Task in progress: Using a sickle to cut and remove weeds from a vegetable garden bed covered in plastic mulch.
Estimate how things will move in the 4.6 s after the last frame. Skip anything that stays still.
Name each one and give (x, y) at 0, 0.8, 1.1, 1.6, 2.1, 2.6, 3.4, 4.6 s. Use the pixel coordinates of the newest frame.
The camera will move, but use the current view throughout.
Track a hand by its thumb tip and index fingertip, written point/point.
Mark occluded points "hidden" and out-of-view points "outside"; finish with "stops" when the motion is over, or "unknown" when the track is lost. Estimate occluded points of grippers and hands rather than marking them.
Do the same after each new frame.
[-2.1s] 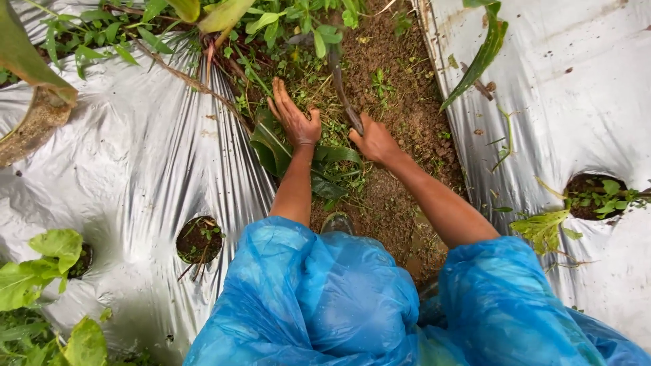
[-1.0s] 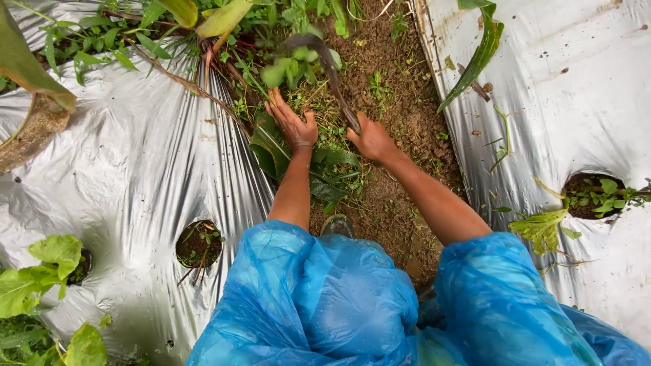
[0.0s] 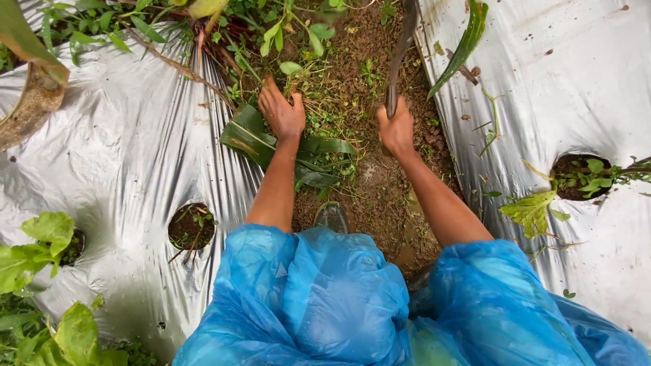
curved sickle with dark handle: (397, 63) (404, 90) (381, 116) (387, 126) (361, 182) (386, 188) hidden hidden
bundle of cut weeds with a long green leaf: (303, 132) (302, 137) (306, 134) (308, 130) (318, 135) (333, 126) outside hidden
left hand: (293, 95)/(269, 76) (269, 146)/(230, 134) (287, 145)/(258, 131) (296, 142)/(275, 126) (321, 143)/(288, 123) (328, 141)/(291, 121) outside unknown
right hand: (380, 107)/(384, 108) (397, 144)/(401, 137) (388, 148)/(398, 141) (396, 148)/(399, 140) (364, 205)/(363, 198) (388, 212)/(388, 209) unknown

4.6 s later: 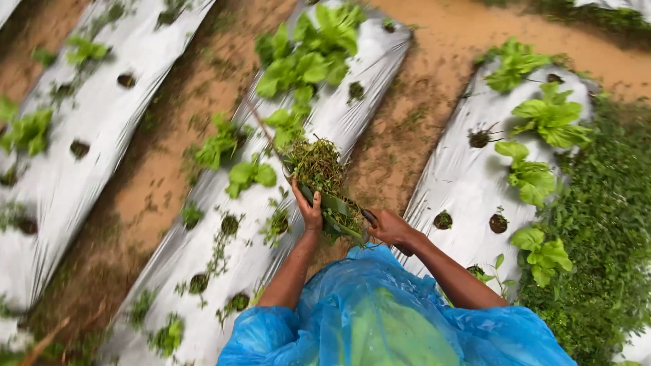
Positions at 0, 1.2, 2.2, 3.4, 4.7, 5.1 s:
curved sickle with dark handle: (364, 213) (457, 100) (497, 13) outside outside outside
bundle of cut weeds with a long green leaf: (318, 181) (447, 49) outside outside outside outside
left hand: (315, 190)/(290, 177) (433, 59)/(424, 39) outside outside outside outside
right hand: (368, 233)/(369, 228) (446, 113)/(448, 114) (490, 20)/(491, 23) outside outside outside

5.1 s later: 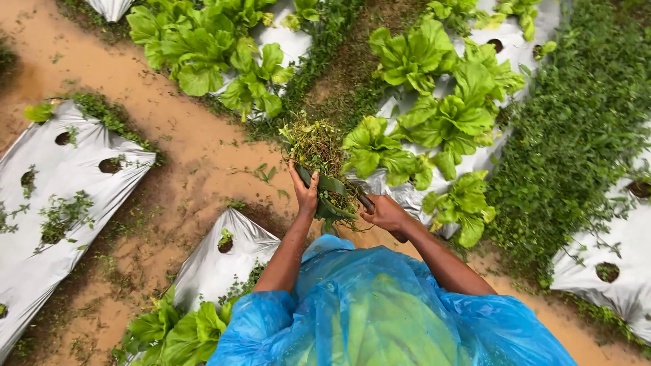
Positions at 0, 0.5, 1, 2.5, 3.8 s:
curved sickle with dark handle: (362, 198) (325, 160) (313, 100) outside outside
bundle of cut weeds with a long green leaf: (320, 163) (279, 131) (271, 64) outside outside
left hand: (316, 172)/(290, 158) (277, 138)/(250, 129) (267, 72)/(243, 64) outside outside
right hand: (365, 218)/(367, 214) (331, 175)/(333, 174) (314, 112)/(316, 111) outside outside

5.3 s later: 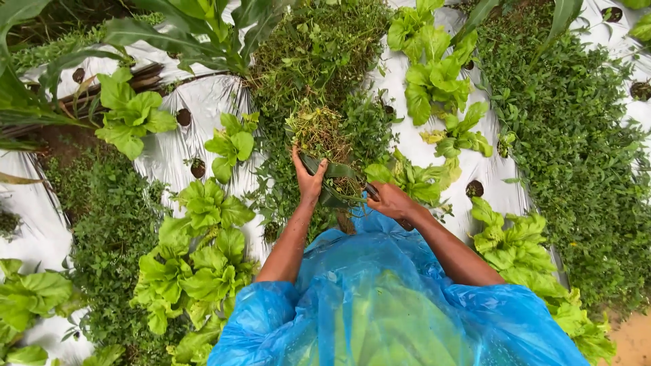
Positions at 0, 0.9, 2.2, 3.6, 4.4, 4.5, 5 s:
curved sickle with dark handle: (368, 188) (373, 71) outside (408, 25) (448, 41) (448, 44) (444, 26)
bundle of cut weeds with a long green leaf: (323, 148) (322, 75) (312, 51) stops
left hand: (326, 156)/(293, 142) (330, 28)/(295, 22) (319, 3)/outside (377, 15)/(393, 5) (411, 11)/(427, 3) (410, 10)/(427, 4) outside
right hand: (369, 201)/(369, 190) (375, 82)/(375, 83) (354, 10)/(357, 20) (405, 37)/(410, 45) (439, 51)/(443, 64) (438, 54)/(441, 68) (445, 40)/(449, 51)

